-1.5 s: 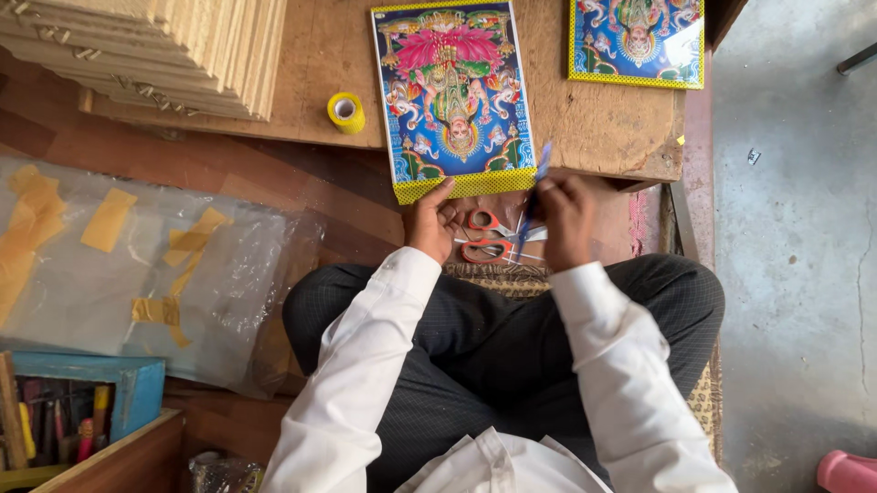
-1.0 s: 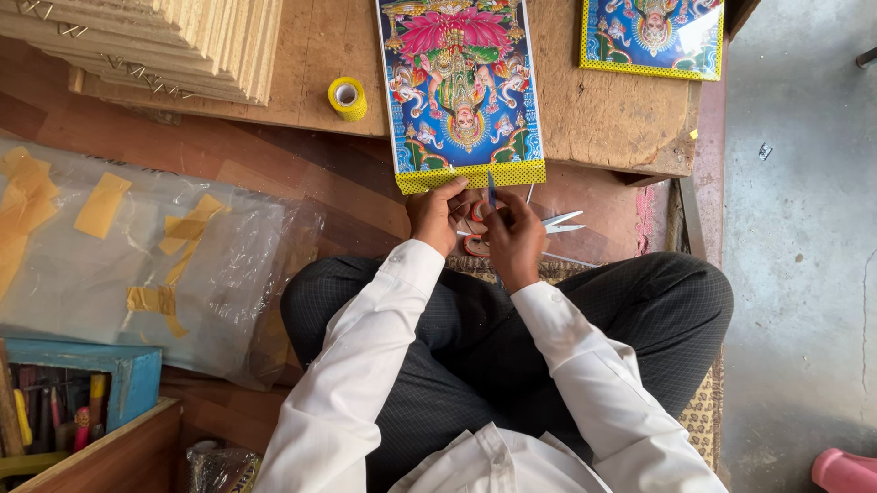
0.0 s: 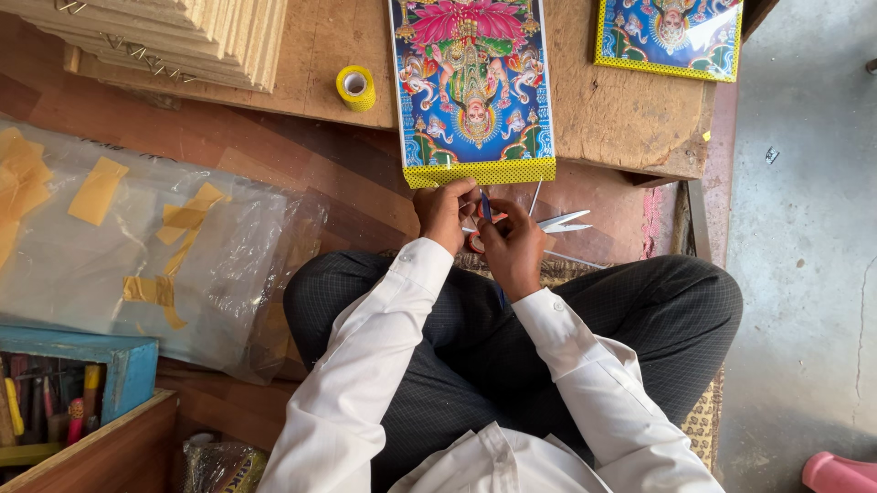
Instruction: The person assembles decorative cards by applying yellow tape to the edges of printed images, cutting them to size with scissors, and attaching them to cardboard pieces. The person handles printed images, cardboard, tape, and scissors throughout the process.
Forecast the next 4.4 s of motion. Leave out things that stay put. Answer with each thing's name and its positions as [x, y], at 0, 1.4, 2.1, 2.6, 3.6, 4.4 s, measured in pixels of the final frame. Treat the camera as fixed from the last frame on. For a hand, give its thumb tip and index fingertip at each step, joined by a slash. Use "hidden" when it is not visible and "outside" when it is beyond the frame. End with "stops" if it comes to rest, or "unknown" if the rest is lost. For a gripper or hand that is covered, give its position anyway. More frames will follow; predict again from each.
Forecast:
deity picture card with yellow tape edging: [471, 79] [471, 79] [471, 81] [472, 81] [514, 86] [523, 180]
thin blue cutting blade: [491, 236] [485, 236] [479, 223] [480, 248] [620, 143] [620, 143]
left hand: [468, 180]/[467, 186] [466, 180]/[465, 185] [457, 181]/[459, 195] [458, 180]/[453, 192] [463, 145]/[463, 144] [515, 116]/outside
right hand: [484, 220]/[489, 202] [481, 225]/[485, 210] [476, 205]/[483, 188] [475, 229]/[482, 215] [499, 229]/[513, 206] [582, 184]/[572, 155]

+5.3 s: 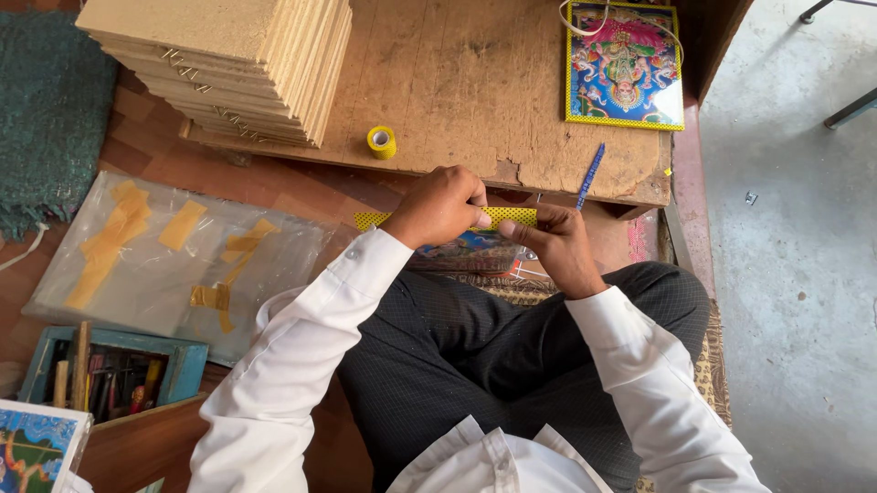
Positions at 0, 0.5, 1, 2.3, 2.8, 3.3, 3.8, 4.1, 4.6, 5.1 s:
deity picture card with yellow tape edging: [459, 244] [459, 250] [460, 249] [458, 237] [450, 231] [449, 228] [452, 221] [450, 224] stops
left hand: [487, 222]/[476, 212] [484, 235]/[472, 219] [483, 226]/[470, 218] [472, 198]/[464, 188] [384, 199]/[386, 198] [379, 186]/[386, 195] [387, 213]/[369, 184] [389, 215]/[387, 200] [393, 209]/[387, 193] [385, 196]/[389, 201]
right hand: [504, 228]/[502, 221] [510, 224]/[505, 227] [578, 203]/[545, 205] [523, 214]/[521, 212] [520, 199]/[526, 212] [529, 208]/[524, 194] [497, 232]/[533, 181] [481, 240]/[527, 185] [516, 210]/[529, 179] [508, 194]/[508, 199]

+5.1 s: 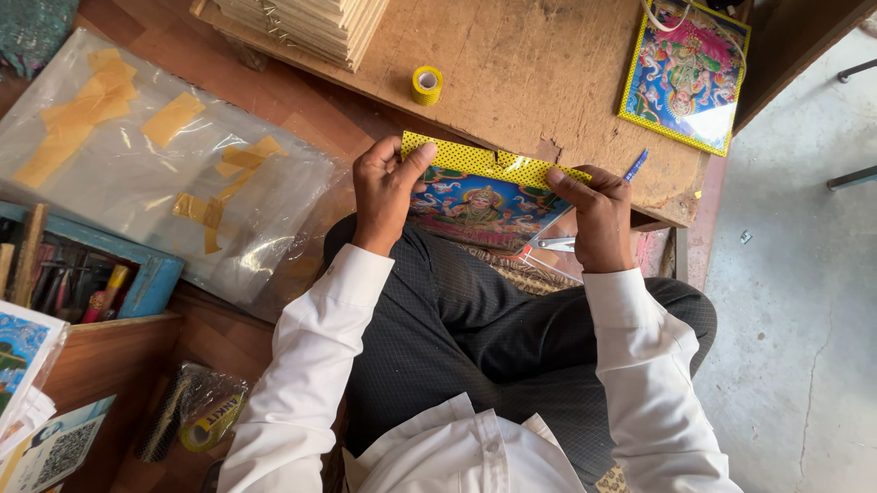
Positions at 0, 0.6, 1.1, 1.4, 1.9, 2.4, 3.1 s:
deity picture card with yellow tape edging: [485, 199] [486, 199] [480, 201] [478, 197] [477, 196] [485, 203] [497, 217]
left hand: [427, 146]/[427, 153] [426, 138]/[420, 163] [426, 136]/[419, 163] [426, 135]/[415, 165] [424, 133]/[422, 159] [474, 198]/[488, 166] [473, 190]/[470, 183]
right hand: [555, 177]/[551, 183] [574, 165]/[562, 185] [514, 207]/[517, 187] [504, 194]/[513, 167] [507, 189]/[515, 163] [510, 186]/[512, 164] [543, 216]/[546, 203]

